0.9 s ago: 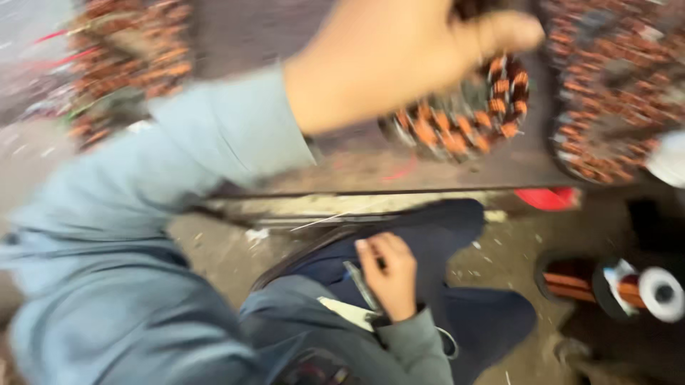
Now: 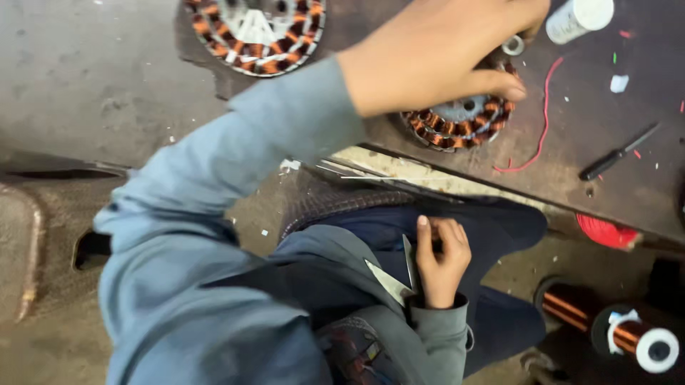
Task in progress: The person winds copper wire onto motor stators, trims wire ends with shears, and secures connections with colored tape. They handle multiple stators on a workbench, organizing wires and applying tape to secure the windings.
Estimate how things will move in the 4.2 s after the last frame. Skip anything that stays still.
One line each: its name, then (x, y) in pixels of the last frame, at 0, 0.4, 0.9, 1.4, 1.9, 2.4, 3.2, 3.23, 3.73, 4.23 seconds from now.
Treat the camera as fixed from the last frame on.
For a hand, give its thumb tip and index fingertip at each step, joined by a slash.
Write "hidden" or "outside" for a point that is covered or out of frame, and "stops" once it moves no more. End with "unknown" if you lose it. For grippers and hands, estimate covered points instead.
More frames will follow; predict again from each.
copper-wound stator with shaft: (458, 94) (456, 96) (454, 95) (453, 100) (446, 96) (456, 83) (472, 86) (474, 88) (491, 91) (491, 91)
left hand: (524, 94)/(524, 29) (512, 93)/(508, 65) (487, 74)/(499, 70) (491, 75)/(498, 77) (480, 91)/(508, 76) (483, 66)/outside (471, 86)/(520, 54) (472, 88)/(523, 55) (479, 39)/(482, 17) (377, 86)/(365, 67)
right hand: (423, 218)/(427, 227) (424, 211)/(428, 218) (424, 208)/(428, 214) (420, 211)/(425, 217) (451, 195)/(459, 198) (478, 110)/(490, 104) (492, 248)/(495, 218) (508, 259)/(501, 232) (546, 304)/(530, 289) (538, 294)/(526, 282)

